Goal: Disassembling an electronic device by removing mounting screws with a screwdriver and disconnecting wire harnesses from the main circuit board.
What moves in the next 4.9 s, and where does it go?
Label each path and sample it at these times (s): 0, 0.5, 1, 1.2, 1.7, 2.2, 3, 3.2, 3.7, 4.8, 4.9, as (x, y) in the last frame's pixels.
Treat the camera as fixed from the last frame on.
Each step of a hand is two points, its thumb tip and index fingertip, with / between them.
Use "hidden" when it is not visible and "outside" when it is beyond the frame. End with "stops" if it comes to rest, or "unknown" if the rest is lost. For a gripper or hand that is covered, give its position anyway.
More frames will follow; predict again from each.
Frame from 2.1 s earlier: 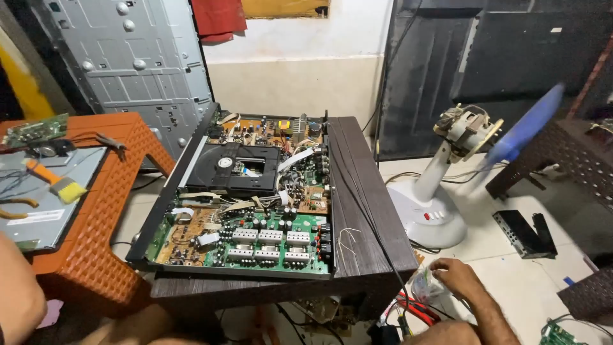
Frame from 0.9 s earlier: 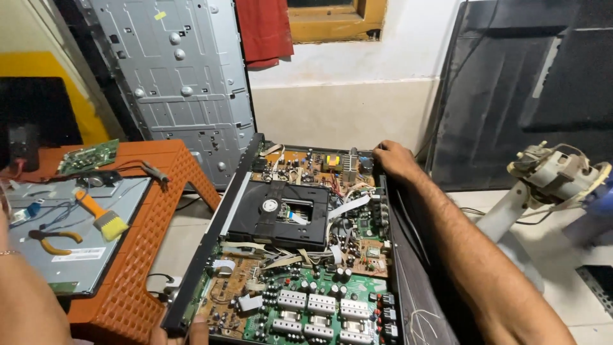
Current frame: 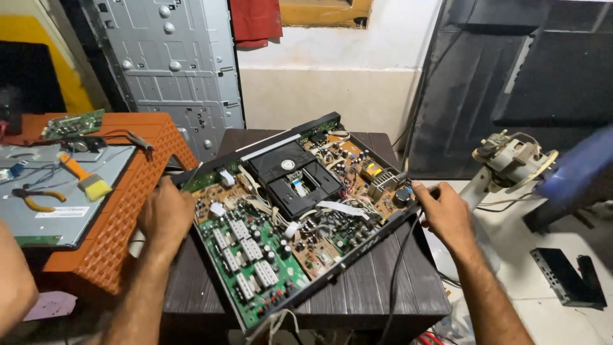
open black DVD player with exposed circuit boards: (292, 207) (301, 205) (303, 211) (314, 204) (319, 206) (322, 212) (320, 216) (319, 220) (322, 222) (318, 222) (317, 222)
green-handled screwdriver: hidden (170, 218) (230, 322) (226, 305) (213, 292) outside outside (321, 334) outside outside outside
left hand: (183, 196)/(171, 192) (186, 213)/(192, 205) (249, 312)/(247, 292) (246, 300)/(244, 282) (233, 289)/(228, 271) outside/(174, 330) (216, 296)/(221, 272) (217, 298)/(224, 279) (253, 301)/(253, 286) (259, 304)/(266, 293) (259, 304)/(266, 294)
right hand: (417, 185)/(426, 206) (425, 204)/(438, 224) (430, 216)/(441, 232) (437, 228)/(453, 245) (435, 244)/(459, 259) (448, 301)/(463, 284) outside outside/(326, 336) outside outside outside

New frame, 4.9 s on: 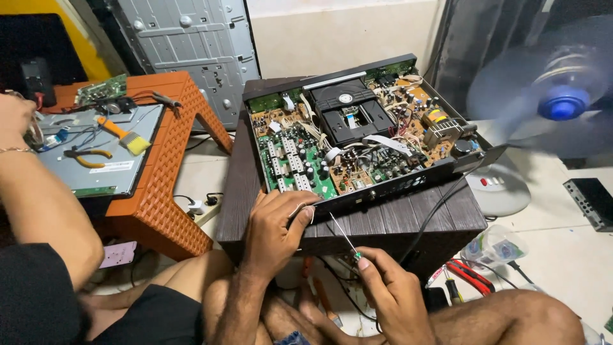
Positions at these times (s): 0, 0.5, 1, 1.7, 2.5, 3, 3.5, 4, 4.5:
green-handled screwdriver: (356, 254) (350, 256) (350, 252) (340, 251) (350, 253) (351, 242) (345, 240) (351, 262) (356, 261)
left hand: (314, 209)/(318, 201) (313, 210)/(317, 201) (314, 211)/(319, 202) (311, 212)/(316, 202) (314, 214)/(318, 205) (313, 238)/(295, 197) (336, 232)/(355, 243) (333, 229)/(357, 232) (271, 221)/(270, 212)
right hand: (365, 266)/(352, 256) (363, 260)/(339, 259) (345, 263)/(331, 259) (347, 248)/(321, 243) (356, 244)/(333, 247) (353, 244)/(348, 241) (343, 254)/(343, 231) (367, 276)/(349, 296) (360, 279)/(355, 293)

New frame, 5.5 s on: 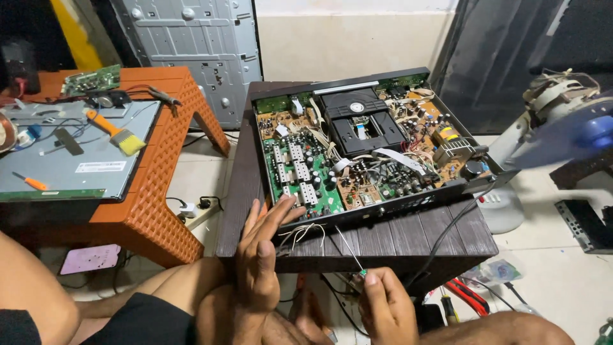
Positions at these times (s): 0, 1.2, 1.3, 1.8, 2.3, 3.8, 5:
green-handled screwdriver: (362, 271) (361, 275) (362, 276) (363, 274) (363, 274) (385, 275) (351, 274)
left hand: (263, 244)/(295, 200) (276, 250)/(301, 212) (277, 250)/(302, 212) (281, 248)/(304, 211) (288, 245)/(303, 208) (314, 283)/(319, 289) (300, 235)/(293, 225)
right hand: (373, 280)/(359, 284) (372, 280)/(373, 257) (365, 286)/(374, 260) (368, 285)/(373, 266) (365, 285)/(375, 266) (397, 283)/(393, 269) (361, 283)/(352, 267)

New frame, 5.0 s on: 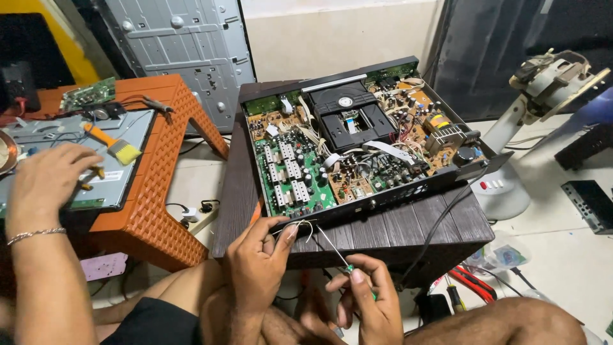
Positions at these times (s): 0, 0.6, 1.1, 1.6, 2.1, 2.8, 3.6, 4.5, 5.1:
open black DVD player with exposed circuit boards: (357, 143) (356, 136) (353, 137) (352, 139) (352, 140) (350, 140) (350, 139) (349, 140) (345, 140)
green-handled screwdriver: (350, 267) (349, 273) (349, 275) (350, 275) (339, 278) (340, 279) (337, 281) (345, 277) (337, 274)
right hand: (359, 275)/(351, 260) (361, 281)/(342, 291) (361, 282)/(340, 291) (359, 282)/(340, 290) (341, 289)/(329, 289) (346, 289)/(325, 293) (348, 286)/(321, 298) (320, 301)/(326, 289) (342, 269)/(317, 276)

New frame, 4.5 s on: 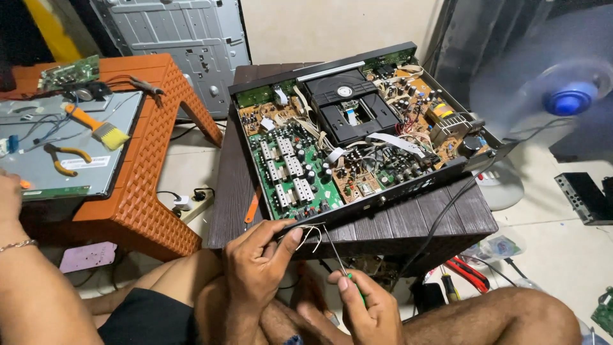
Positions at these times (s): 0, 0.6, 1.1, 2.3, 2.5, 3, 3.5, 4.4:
right hand: (322, 299)/(327, 287) (345, 266)/(319, 274) (323, 288)/(333, 278) (361, 280)/(344, 261) (364, 275)/(337, 266) (362, 271)/(335, 265) (362, 268)/(337, 264) (348, 271)/(333, 255)

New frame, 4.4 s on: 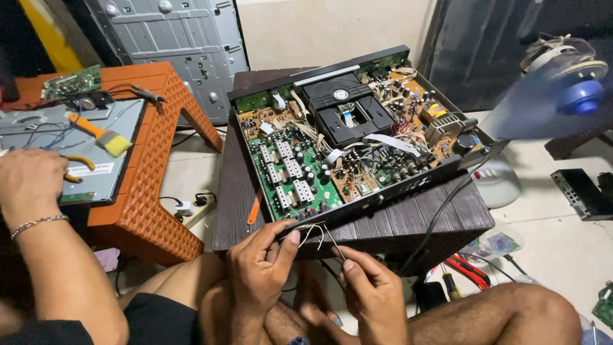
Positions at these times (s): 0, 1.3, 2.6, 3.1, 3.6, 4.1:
green-handled screwdriver: (348, 265) (349, 278) (333, 283) (337, 282) (338, 283) (341, 279)
left hand: (295, 235)/(293, 222) (334, 241)/(347, 254) (324, 241)/(345, 244) (323, 240)/(344, 245) (323, 236)/(342, 239) (315, 228)/(334, 225)
right hand: (350, 269)/(335, 253) (355, 299)/(344, 305) (348, 308)/(331, 303) (353, 307)/(332, 302) (348, 313)/(338, 293) (346, 315)/(349, 288)

